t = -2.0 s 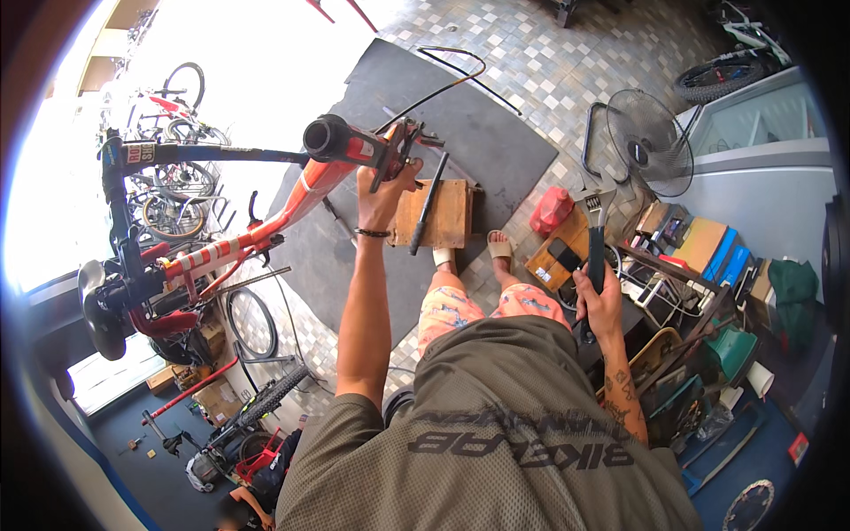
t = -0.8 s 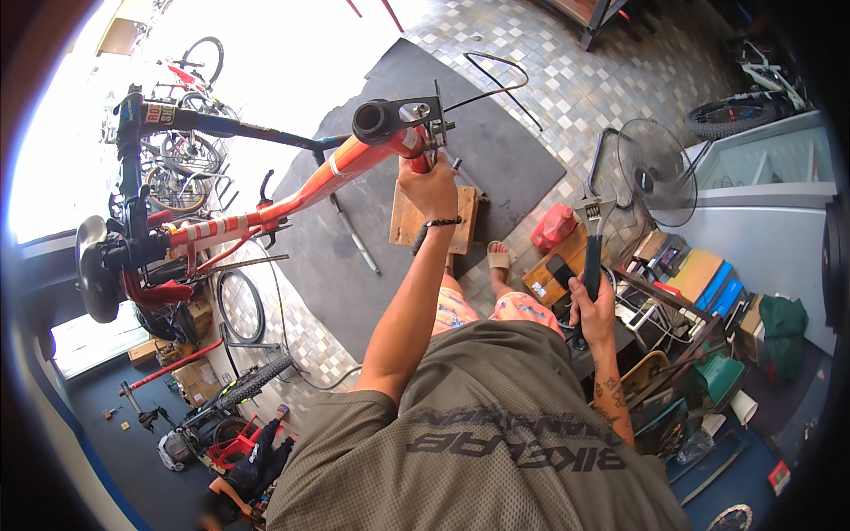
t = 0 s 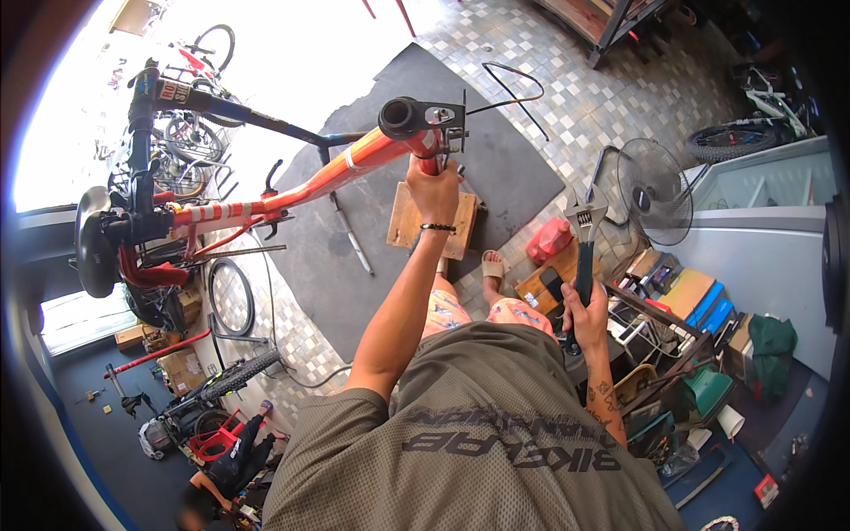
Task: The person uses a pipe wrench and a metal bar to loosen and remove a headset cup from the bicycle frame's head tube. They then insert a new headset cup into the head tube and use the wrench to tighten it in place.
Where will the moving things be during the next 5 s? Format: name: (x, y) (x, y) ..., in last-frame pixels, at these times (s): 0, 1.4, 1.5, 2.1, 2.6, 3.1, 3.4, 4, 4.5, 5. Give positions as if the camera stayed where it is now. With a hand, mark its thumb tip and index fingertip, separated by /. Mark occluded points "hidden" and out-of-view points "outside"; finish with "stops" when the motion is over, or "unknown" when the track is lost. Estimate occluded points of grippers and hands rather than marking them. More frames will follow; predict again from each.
large adjustable wrench with black handle: (584, 265) (483, 466) (489, 468) hidden hidden hidden hidden hidden hidden hidden
red-orange bicycle front fork: (429, 157) hidden hidden hidden hidden hidden hidden (450, 147) stops
left hand: (451, 161)/(441, 150) (466, 450)/(479, 450) (473, 452)/(488, 453) (518, 473)/(531, 484) (409, 414)/(415, 409) (318, 470)/(319, 469) (328, 461)/(331, 459) (292, 395)/(297, 389) (261, 341)/(263, 340) (241, 342)/(244, 337)
right hand: (566, 285)/(570, 288) (409, 464)/(416, 460) (398, 458)/(405, 455) (273, 410)/(274, 407) (270, 414)/(273, 409) (232, 440)/(233, 437) (241, 441)/(242, 440) (256, 456)/(259, 457) (259, 453)/(267, 453) (288, 462)/(296, 465)

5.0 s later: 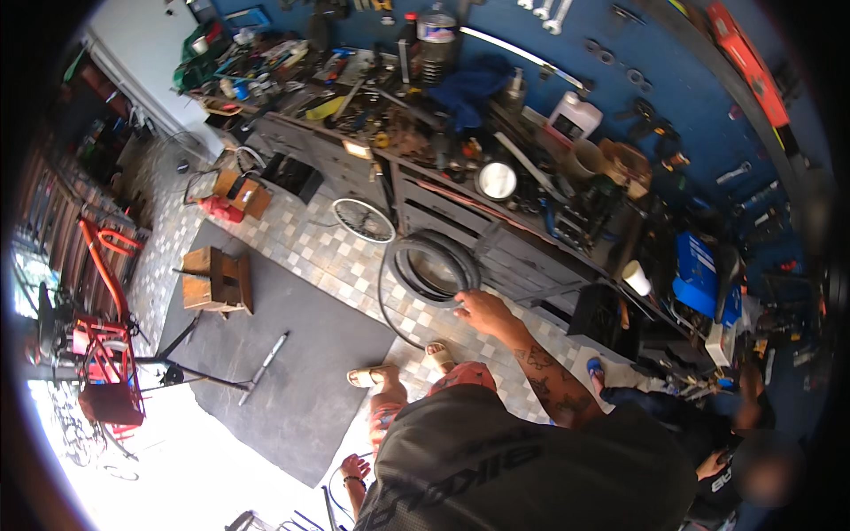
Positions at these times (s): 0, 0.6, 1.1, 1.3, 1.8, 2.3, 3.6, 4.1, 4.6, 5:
left hand: (353, 451)/(353, 450) (329, 462)/(332, 461) (312, 453)/(315, 452) (299, 465)/(302, 463) (282, 490)/(286, 491) (198, 475)/(201, 473) (101, 319)/(103, 318) (92, 194)/(100, 190) (123, 132)/(127, 133) (118, 192)/(119, 195)
right hand: (454, 316)/(457, 302) (288, 382)/(286, 368) (251, 388)/(254, 379) (256, 381)/(258, 371) (269, 342)/(274, 339) (271, 429)/(274, 421) (155, 345)/(158, 348) (101, 207)/(104, 209) (120, 149)/(125, 147) (134, 130)/(137, 128)

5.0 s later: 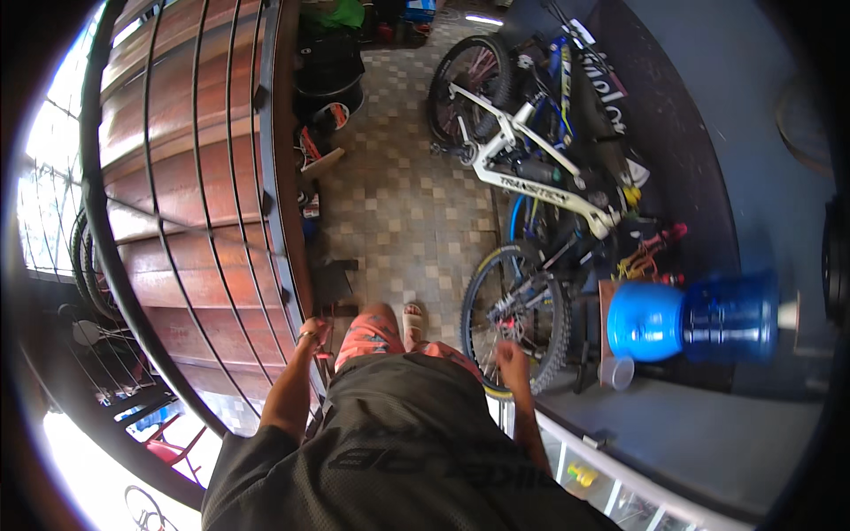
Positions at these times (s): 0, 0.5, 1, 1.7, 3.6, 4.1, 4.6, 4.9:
left hand: (327, 324)/(326, 325) (323, 234)/(320, 242) (381, 42)/(382, 45) outside unknown
right hand: (495, 350)/(499, 344) (462, 211)/(467, 217) (461, 156)/(459, 161) (474, 52)/(473, 52) outside outside outside outside

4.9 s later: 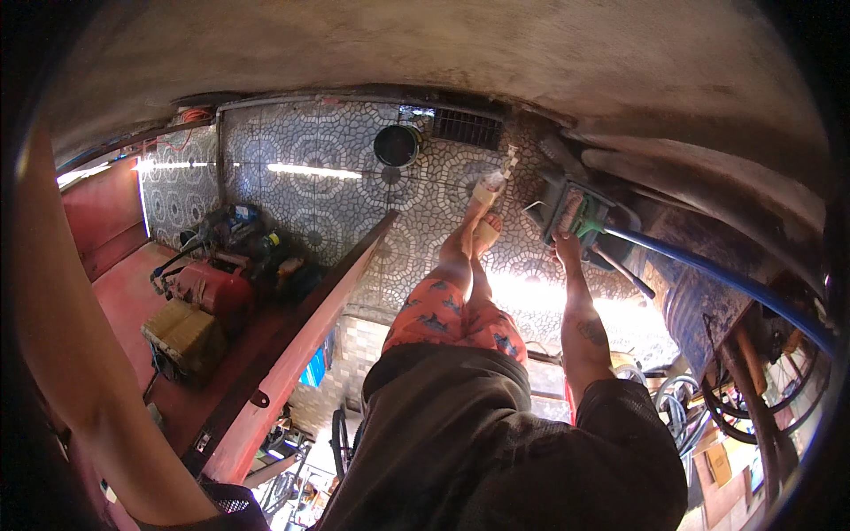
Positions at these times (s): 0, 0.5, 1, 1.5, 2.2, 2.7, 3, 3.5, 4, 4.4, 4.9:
left hand: outside outside outside outside outside outside outside outside (435, 288)/(430, 278) (376, 364)/(381, 364) (415, 362)/(416, 357)
right hand: (553, 228)/(555, 232) (535, 233)/(538, 235) (526, 222)/(529, 225) (527, 213)/(530, 215) (511, 165)/(520, 173) (511, 162)/(520, 170) (526, 165)/(510, 163) (552, 295)/(548, 303) (562, 354)/(560, 355) (590, 313)/(593, 313) (555, 261)/(557, 267)

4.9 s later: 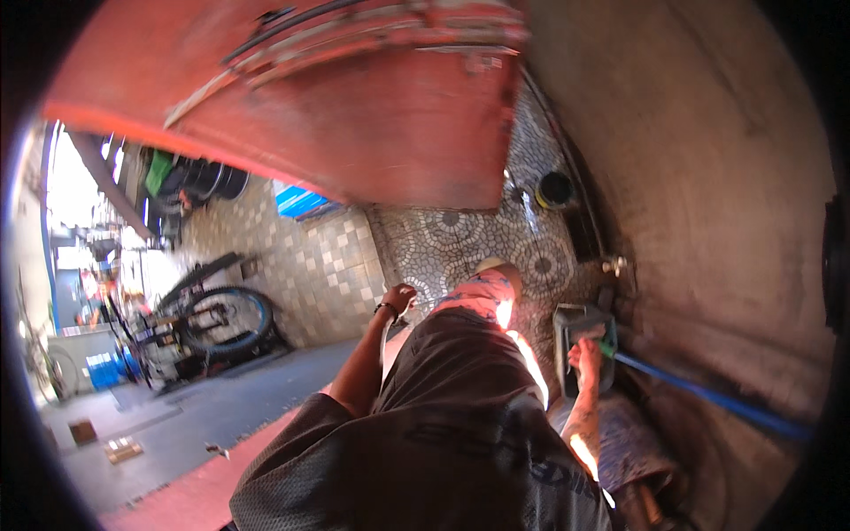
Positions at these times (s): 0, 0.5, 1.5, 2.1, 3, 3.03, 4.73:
left hand: (415, 291)/(415, 290) (376, 308)/(379, 310) (301, 308)/(305, 308) (298, 311)/(307, 315) (191, 272)/(193, 273) (190, 273)/(193, 274) (133, 300)/(135, 300)
right hand: (583, 336)/(577, 343) (567, 326)/(567, 332) (394, 202)/(406, 202) (248, 191)/(253, 190) (144, 207)/(147, 207) (143, 208)/(145, 209) (123, 255)/(125, 254)

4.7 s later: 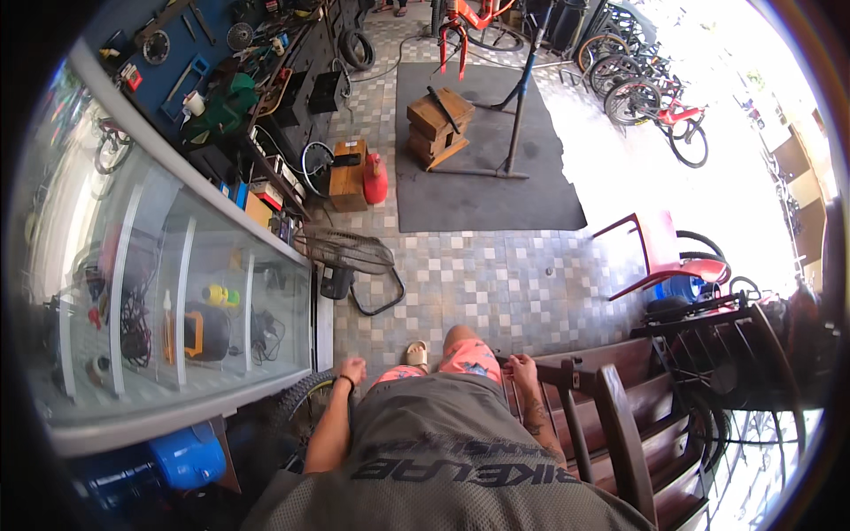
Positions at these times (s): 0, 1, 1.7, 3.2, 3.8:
large adjustable wrench with black handle: hidden hidden (304, 13) outside outside
red-orange bicycle front fork: (453, 41) (453, 41) (453, 41) (461, 64) (459, 73)
left hand: (364, 359)/(364, 361) (328, 45)/(331, 49) (303, 14)/(305, 19) outside outside
right hand: (509, 353)/(508, 355) (557, 56)/(554, 62) (473, 186)/(464, 194) (472, 82)/(467, 86) (475, 89)/(467, 88)

